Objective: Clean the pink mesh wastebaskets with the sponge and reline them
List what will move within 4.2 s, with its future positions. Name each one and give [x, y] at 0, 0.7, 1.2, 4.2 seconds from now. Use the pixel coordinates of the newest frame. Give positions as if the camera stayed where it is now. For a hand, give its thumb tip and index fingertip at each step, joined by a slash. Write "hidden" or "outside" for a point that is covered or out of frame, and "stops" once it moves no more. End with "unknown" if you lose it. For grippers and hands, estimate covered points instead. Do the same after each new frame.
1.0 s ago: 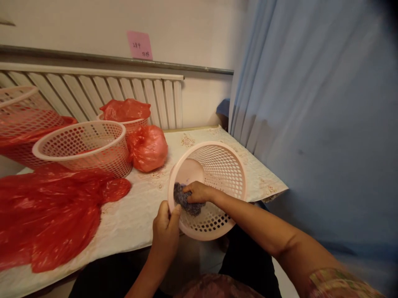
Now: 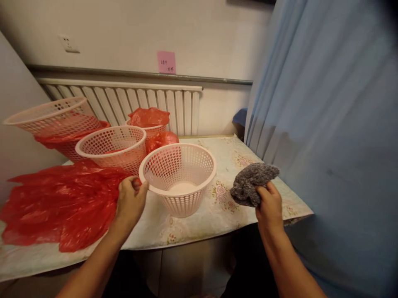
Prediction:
pink mesh wastebasket: [178, 178] [175, 179] [174, 179] [176, 192]
gray sponge cloth: [251, 183] [205, 202] [213, 189] [211, 207]
red plastic bag: [87, 215] [87, 215] [87, 215] [59, 226]
left hand: [150, 181]/[143, 179] [172, 199]/[180, 198] [181, 207]/[190, 200] [54, 246]/[52, 242]
right hand: [255, 186]/[255, 178] [206, 206]/[203, 203] [212, 192]/[212, 185] [202, 209]/[205, 205]

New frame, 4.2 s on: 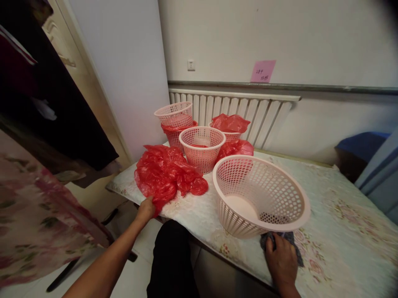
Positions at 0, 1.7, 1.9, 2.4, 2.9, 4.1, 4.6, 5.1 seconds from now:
red plastic bag: [162, 182] [238, 157] [285, 181] [286, 179] [289, 157] [282, 182] [390, 173] [330, 169]
left hand: [158, 194]/[157, 191] [219, 180]/[216, 169] [244, 205]/[254, 206] [217, 183]/[215, 177] [212, 172]/[212, 170] [199, 170]/[204, 169] [233, 167]/[234, 157] [245, 183]/[248, 166]
right hand: [269, 239]/[272, 236] [333, 195]/[310, 162] [309, 167]/[301, 156] [396, 155]/[396, 146] [364, 165]/[367, 146] unknown

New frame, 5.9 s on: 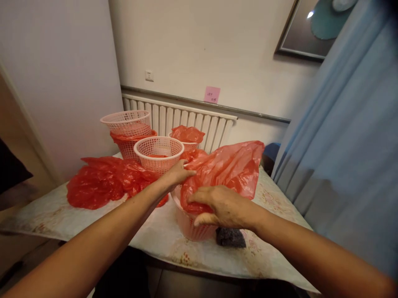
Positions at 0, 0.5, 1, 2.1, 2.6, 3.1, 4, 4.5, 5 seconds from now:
pink mesh wastebasket: [196, 219] [196, 219] [196, 219] [196, 219] [206, 193] [204, 200] [204, 208] stops
red plastic bag: [224, 174] [224, 181] [222, 194] [199, 188] [199, 181] [202, 182] [204, 183] [203, 184] [208, 190]
left hand: [199, 173]/[196, 165] [191, 165]/[193, 164] unknown
right hand: [192, 224]/[190, 207] [239, 153]/[236, 142] [234, 168]/[234, 168] [221, 165]/[221, 166] unknown

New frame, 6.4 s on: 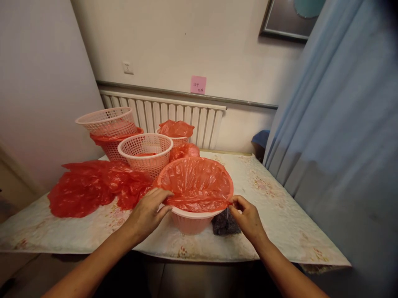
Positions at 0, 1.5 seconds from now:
left hand: [170, 204]/[173, 196] [153, 188]/[154, 189]
right hand: [230, 205]/[229, 206] [239, 200]/[236, 195]

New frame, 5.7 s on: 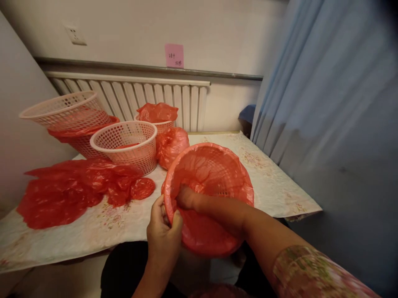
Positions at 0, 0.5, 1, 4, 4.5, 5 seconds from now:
pink mesh wastebasket: [208, 199] [213, 198] [198, 184] [183, 177] stops
red plastic bag: [208, 199] [213, 198] [198, 182] [181, 171] stops
left hand: [180, 208]/[171, 193] [181, 208]/[172, 193] [163, 188]/[159, 178] [169, 162]/[174, 157] [174, 171]/[172, 170] [203, 170]/[203, 167]

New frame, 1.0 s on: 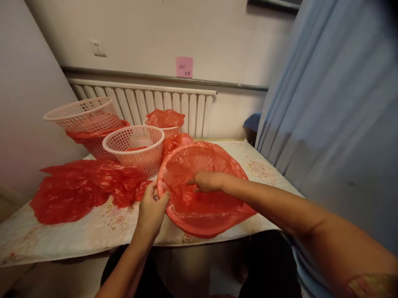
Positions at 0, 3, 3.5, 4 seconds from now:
pink mesh wastebasket: [203, 190] [188, 182] stops
red plastic bag: [203, 188] [186, 176] stops
left hand: [169, 191]/[165, 182] [175, 166]/[179, 162] [178, 176]/[177, 174] [207, 176]/[207, 173]
right hand: [195, 185]/[187, 181] [207, 169]/[207, 176] [203, 171]/[206, 177] [203, 171]/[205, 176]

